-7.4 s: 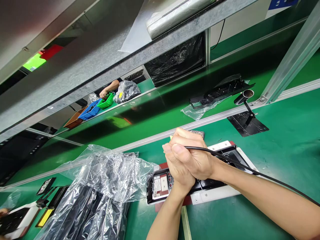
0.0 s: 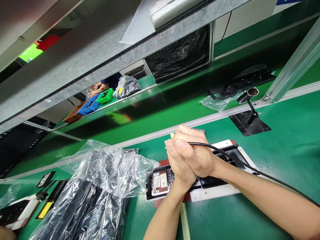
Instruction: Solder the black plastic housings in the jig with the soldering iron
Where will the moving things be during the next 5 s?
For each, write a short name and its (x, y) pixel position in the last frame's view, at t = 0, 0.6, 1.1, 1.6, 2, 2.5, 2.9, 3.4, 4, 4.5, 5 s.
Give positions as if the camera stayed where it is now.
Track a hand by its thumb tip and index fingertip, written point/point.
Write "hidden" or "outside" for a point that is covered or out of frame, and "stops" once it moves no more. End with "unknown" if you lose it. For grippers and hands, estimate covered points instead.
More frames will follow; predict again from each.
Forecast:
soldering iron with yellow handle: (190, 148) (190, 147) (190, 147) (191, 147) (188, 155) (191, 152) stops
right hand: (175, 141)/(177, 155) (176, 141)/(175, 155) (178, 142)/(174, 155) (179, 140)/(171, 152) (186, 136)/(174, 145) (190, 135)/(191, 152) (190, 135)/(194, 152) (190, 135)/(195, 152) (189, 137)/(194, 153) (188, 138)/(194, 153) (189, 140)/(197, 154)

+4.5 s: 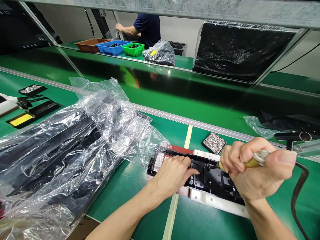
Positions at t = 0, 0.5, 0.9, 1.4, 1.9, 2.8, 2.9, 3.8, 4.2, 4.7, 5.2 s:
right hand: (279, 147)/(247, 162) (285, 150)/(250, 165) (286, 150)/(248, 164) (283, 149)/(249, 165) (281, 149)/(248, 164) (281, 149)/(248, 163) (281, 149)/(248, 163) (280, 149)/(248, 163) (283, 150)/(248, 164) (275, 143)/(248, 164) (276, 142)/(247, 161)

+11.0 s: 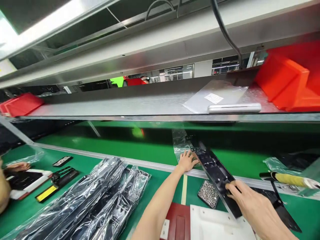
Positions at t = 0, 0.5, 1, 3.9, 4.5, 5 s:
black plastic housing: (216, 173) (201, 154) (191, 142) stops
black plastic housing: hidden hidden (91, 238) hidden (206, 235) (199, 238)
clear plastic bag: (182, 145) (182, 156) stops
clear plastic bag: hidden hidden outside outside (101, 191) (112, 203)
left hand: (198, 161)/(196, 155) (169, 210)/(171, 198) (121, 223)/(116, 209) outside (137, 205)/(138, 190) outside/(179, 228)

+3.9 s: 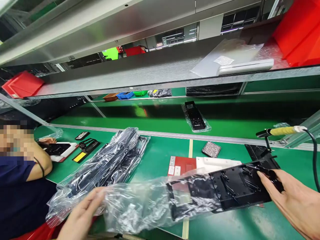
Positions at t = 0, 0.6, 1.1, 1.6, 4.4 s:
soldering iron with yellow handle: (281, 131) (281, 131) (281, 131) (281, 131) (291, 146)
clear plastic bag: (147, 203) (125, 151) (136, 158) stops
left hand: (109, 186)/(109, 191) (155, 161)/(153, 152) (185, 188)/(188, 172) (196, 175)/(198, 167) (222, 190)/(228, 184)

